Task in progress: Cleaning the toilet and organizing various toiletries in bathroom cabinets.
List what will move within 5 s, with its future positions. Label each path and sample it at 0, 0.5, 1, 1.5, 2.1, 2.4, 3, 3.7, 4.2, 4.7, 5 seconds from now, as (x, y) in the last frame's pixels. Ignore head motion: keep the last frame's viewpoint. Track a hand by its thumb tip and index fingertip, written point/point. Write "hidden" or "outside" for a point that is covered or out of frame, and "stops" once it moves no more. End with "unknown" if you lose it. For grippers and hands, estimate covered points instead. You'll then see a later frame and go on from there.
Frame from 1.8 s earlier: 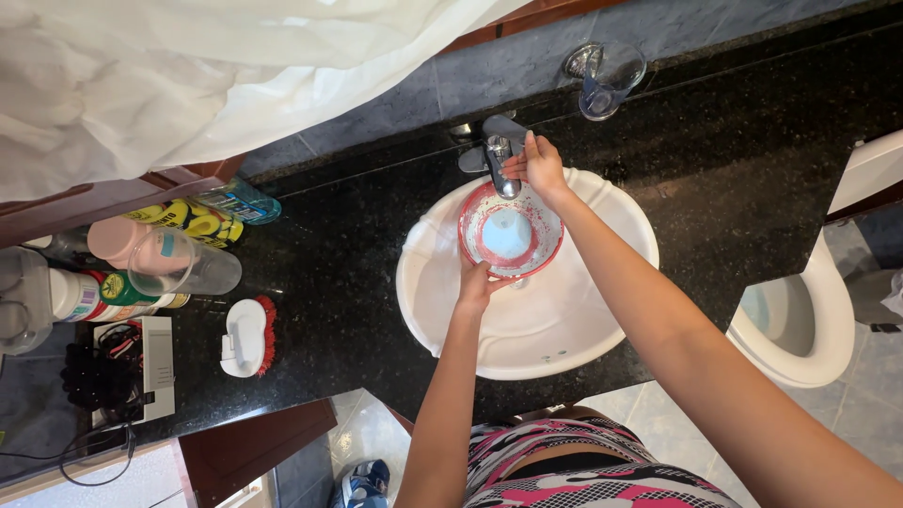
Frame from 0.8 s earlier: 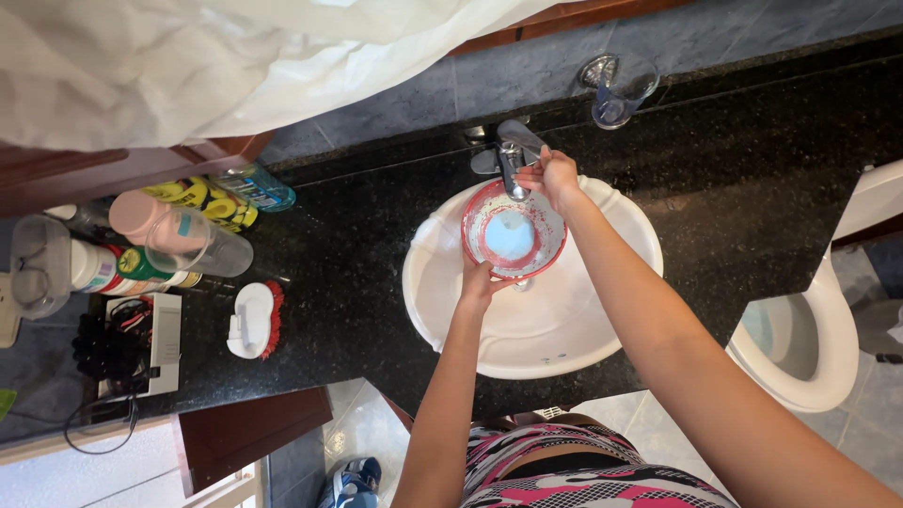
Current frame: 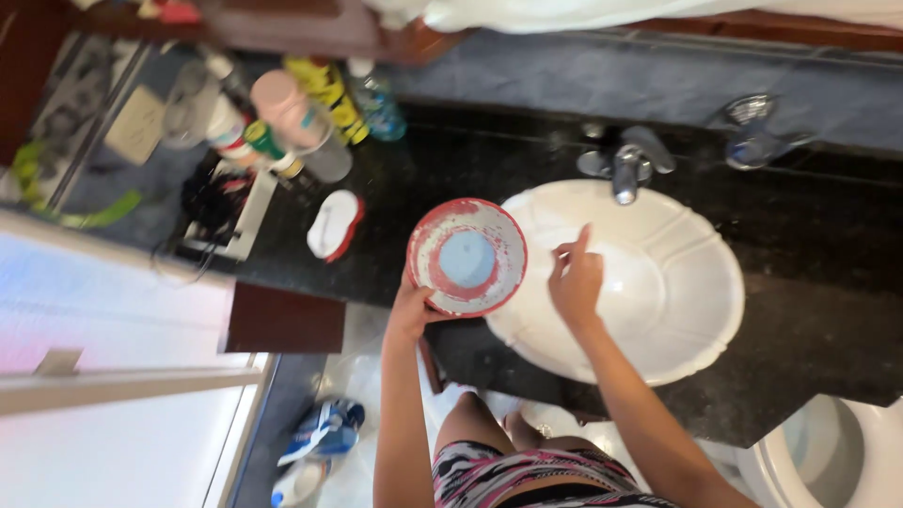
worn red plastic bowl: (467, 257) (387, 278) (230, 298) stops
large clear plastic jug: hidden hidden hidden hidden (467, 393) (472, 505) outside (119, 307) (153, 274) (186, 285) (183, 285)
white jug cap: hidden hidden hidden hidden hidden (474, 489) outside outside outside outside outside
wooden cabinet door with metal handle: hidden hidden (548, 372) (564, 390) stops
left hand: (435, 291)/(421, 253) (404, 290)/(388, 272) (433, 365)/(435, 362) (441, 401)/(445, 400) (438, 413)/(443, 412) (436, 442)/(438, 430) outside/(316, 431) (188, 357)/(132, 278) (236, 319)/(154, 259) (207, 275)/(156, 195) (196, 275)/(152, 194)
right hand: (557, 253)/(587, 223) (524, 292)/(557, 258) (499, 386)/(501, 376) (497, 336)/(504, 327) (478, 373)/(482, 373) (494, 434)/(495, 453) outside outside/(7, 240) (33, 182)/(47, 153) (101, 217)/(162, 186) (121, 221)/(146, 184)

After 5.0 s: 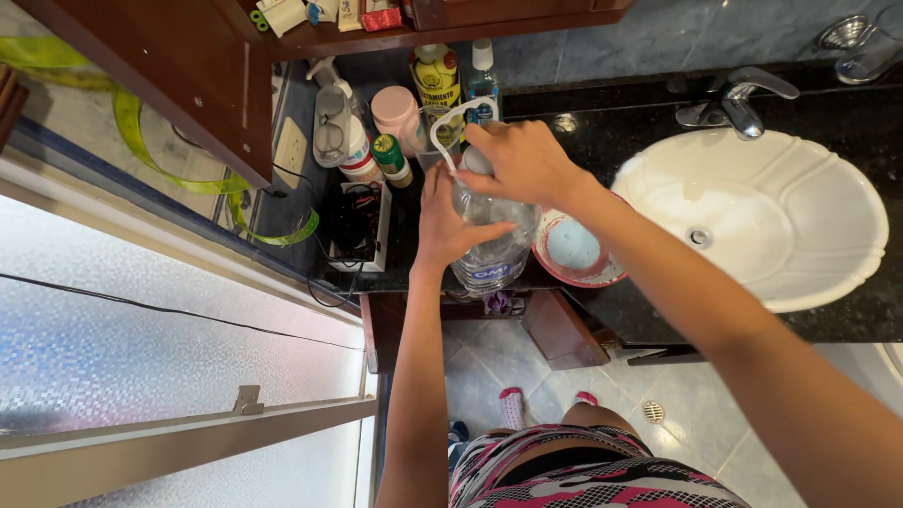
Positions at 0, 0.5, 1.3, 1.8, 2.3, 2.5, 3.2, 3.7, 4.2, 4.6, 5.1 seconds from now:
large clear plastic jug: (494, 237) (494, 231) (497, 227) (487, 207) (485, 207) (483, 207) (486, 189) (465, 260) (456, 284) (467, 259) (445, 292)
white jug cap: (476, 162) (476, 166) (479, 158) (657, 152) (644, 287) (645, 283) (633, 312) stops
left hand: (509, 224)/(457, 156) (511, 221)/(457, 151) (513, 219)/(458, 151) (509, 198)/(441, 156) (506, 190)/(427, 175) (507, 191)/(426, 175) (507, 207)/(433, 183) (424, 292)/(448, 299) (397, 299)/(428, 286) (381, 307)/(403, 288) (363, 320)/(372, 310)
right hand: (460, 177)/(477, 139) (494, 182)/(469, 162) (492, 182)/(470, 143) (641, 191)/(659, 133) (630, 295)/(660, 270) (627, 287)/(656, 254) (381, 139)/(414, 106) (427, 174)/(442, 194) (404, 220)/(446, 221) (394, 261)/(416, 250) (466, 266)/(458, 241)

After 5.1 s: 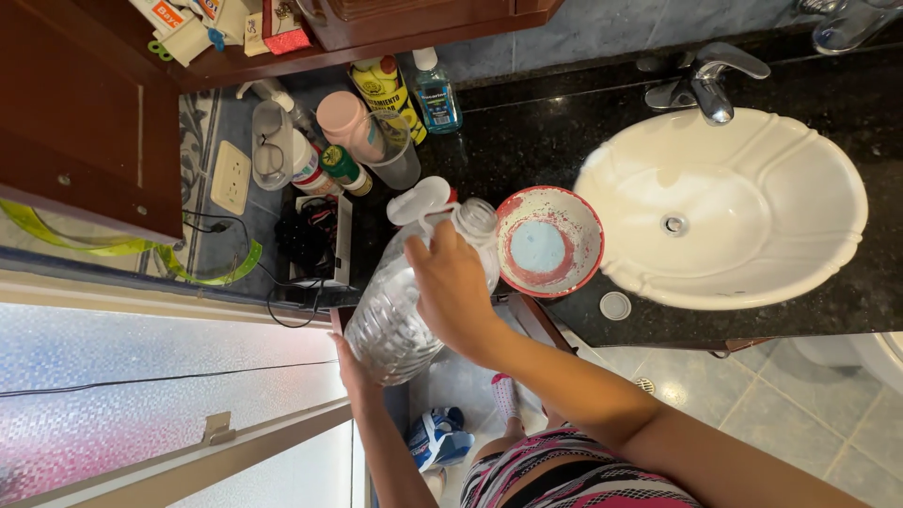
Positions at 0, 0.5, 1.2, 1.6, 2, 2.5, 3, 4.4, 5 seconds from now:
large clear plastic jug: (412, 303) (407, 318) (411, 326) (408, 321) (413, 316) (413, 316) (413, 317) (409, 321) (408, 324)
left hand: (330, 336)/(343, 322) (321, 349)/(345, 354) (334, 341)/(322, 351) (332, 335)/(321, 345) (331, 334)/(323, 348) (330, 334)/(320, 354) (324, 336)/(315, 357) (322, 334)/(308, 360) (323, 336)/(306, 362)
right hand: (427, 280)/(415, 255) (435, 298)/(431, 285) (443, 301)/(447, 284) (445, 297)/(455, 282) (448, 293)/(460, 281) stops

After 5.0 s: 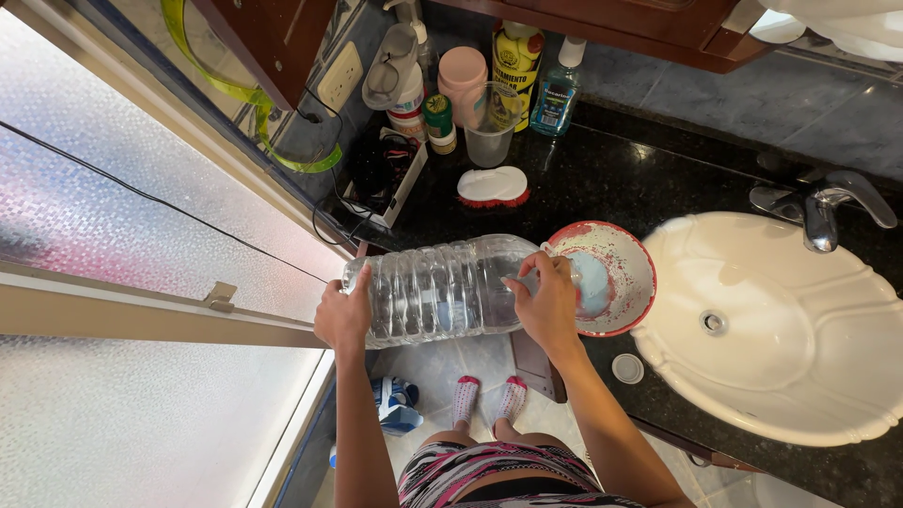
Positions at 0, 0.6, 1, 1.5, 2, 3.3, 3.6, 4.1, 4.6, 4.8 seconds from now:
large clear plastic jug: (450, 291) (449, 292) (448, 293) (447, 293) (447, 292) (465, 246) (482, 221) (484, 224) (519, 222) (519, 222)
left hand: (367, 268)/(338, 285) (365, 266)/(336, 285) (363, 265)/(335, 284) (363, 265)/(335, 284) (363, 266)/(335, 286) (385, 260)/(412, 262) (415, 261)/(434, 242) (490, 260)/(440, 193) (541, 206)/(499, 122) (541, 197)/(483, 128)
right hand: (507, 280)/(526, 272) (507, 282)/(526, 276) (506, 282)/(525, 276) (507, 282)/(526, 276) (507, 282)/(526, 275) (465, 166)/(482, 159) (460, 89)/(469, 121) (461, 106)/(462, 110) (633, 298)/(659, 290) (615, 367)/(645, 350)

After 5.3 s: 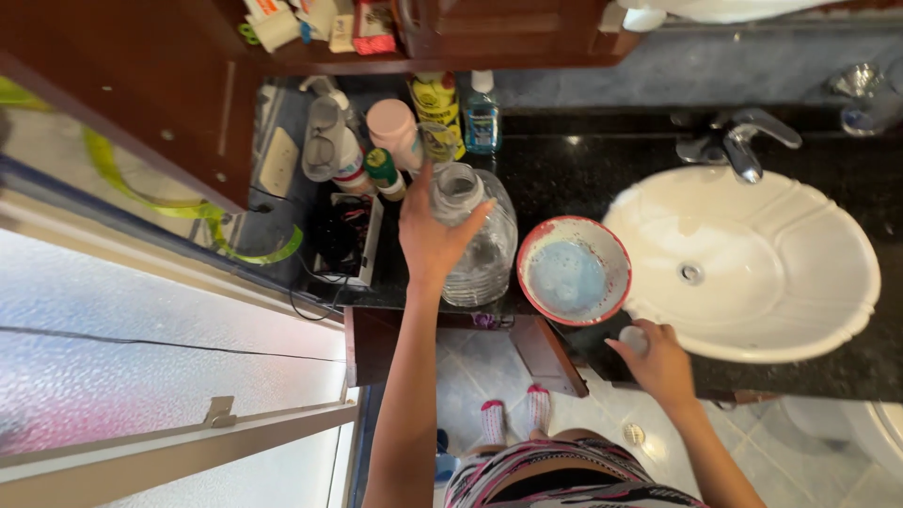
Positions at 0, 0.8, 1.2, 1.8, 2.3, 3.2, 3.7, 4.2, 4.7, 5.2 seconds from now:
large clear plastic jug: (474, 240) (473, 252) (476, 249) (476, 251) (479, 254) (485, 253) (484, 246) (497, 250) (551, 315) outside
white jug cap: (632, 340) (449, 187) (453, 194) (449, 189) (442, 182) (458, 182) (478, 182) (493, 199) hidden hidden
left hand: (487, 205)/(424, 163) (486, 209)/(428, 160) (491, 207)/(432, 160) (488, 207)/(434, 159) (477, 202)/(436, 161) (482, 206)/(446, 169) (431, 169)/(423, 149) (492, 154)/(475, 175) (568, 271)/(552, 293) (671, 487)/(655, 490)
right hand: (614, 341)/(634, 319) (462, 201)/(444, 160) (490, 188)/(432, 198) (469, 204)/(435, 168) (423, 182)/(455, 156) (439, 201)/(456, 167) (466, 237)/(494, 159) (466, 257)/(507, 181) (510, 359)/(558, 274) outside/(647, 463)

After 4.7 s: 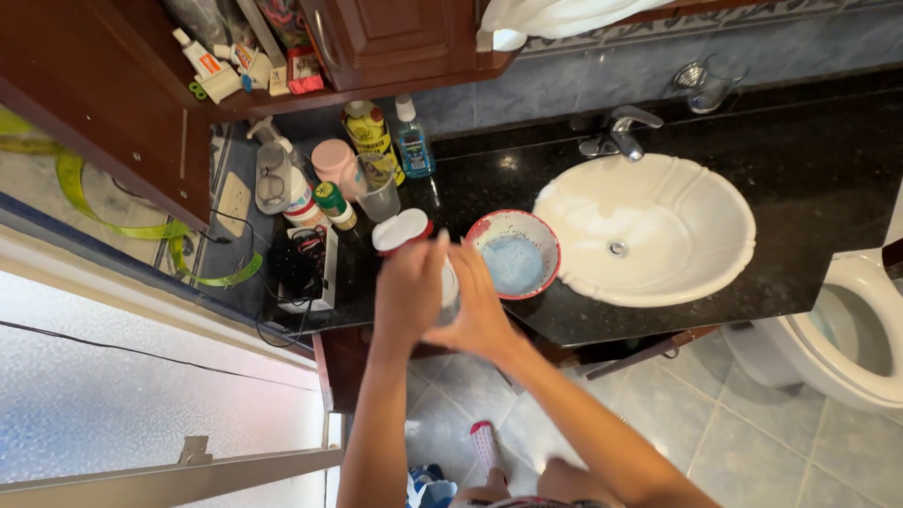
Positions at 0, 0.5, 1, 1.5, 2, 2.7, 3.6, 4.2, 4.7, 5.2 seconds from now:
large clear plastic jug: (446, 286) (546, 448) (624, 487) (560, 375) (555, 367) (547, 344) (543, 336) (560, 359) hidden hidden
white jug cap: hidden hidden hidden hidden hidden (541, 330) (539, 312) (558, 336) hidden hidden
left hand: (442, 239)/(440, 265) (557, 409)/(551, 421) (629, 462)/(627, 478) (573, 371)/(570, 370) (561, 346)/(552, 339) (557, 345)/(537, 327) (551, 350)/(528, 325) (595, 402)/(581, 394) (647, 362)/(634, 345) (552, 297)/(530, 280)
right hand: (422, 334)/(446, 251) (524, 494)/(547, 403) outside/(624, 454) (572, 427)/(595, 406) (541, 379)/(562, 355) (538, 368)/(555, 346) (540, 358)/(568, 339) (573, 384)/(591, 365) (616, 359)/(628, 330) (557, 292)/(588, 267)

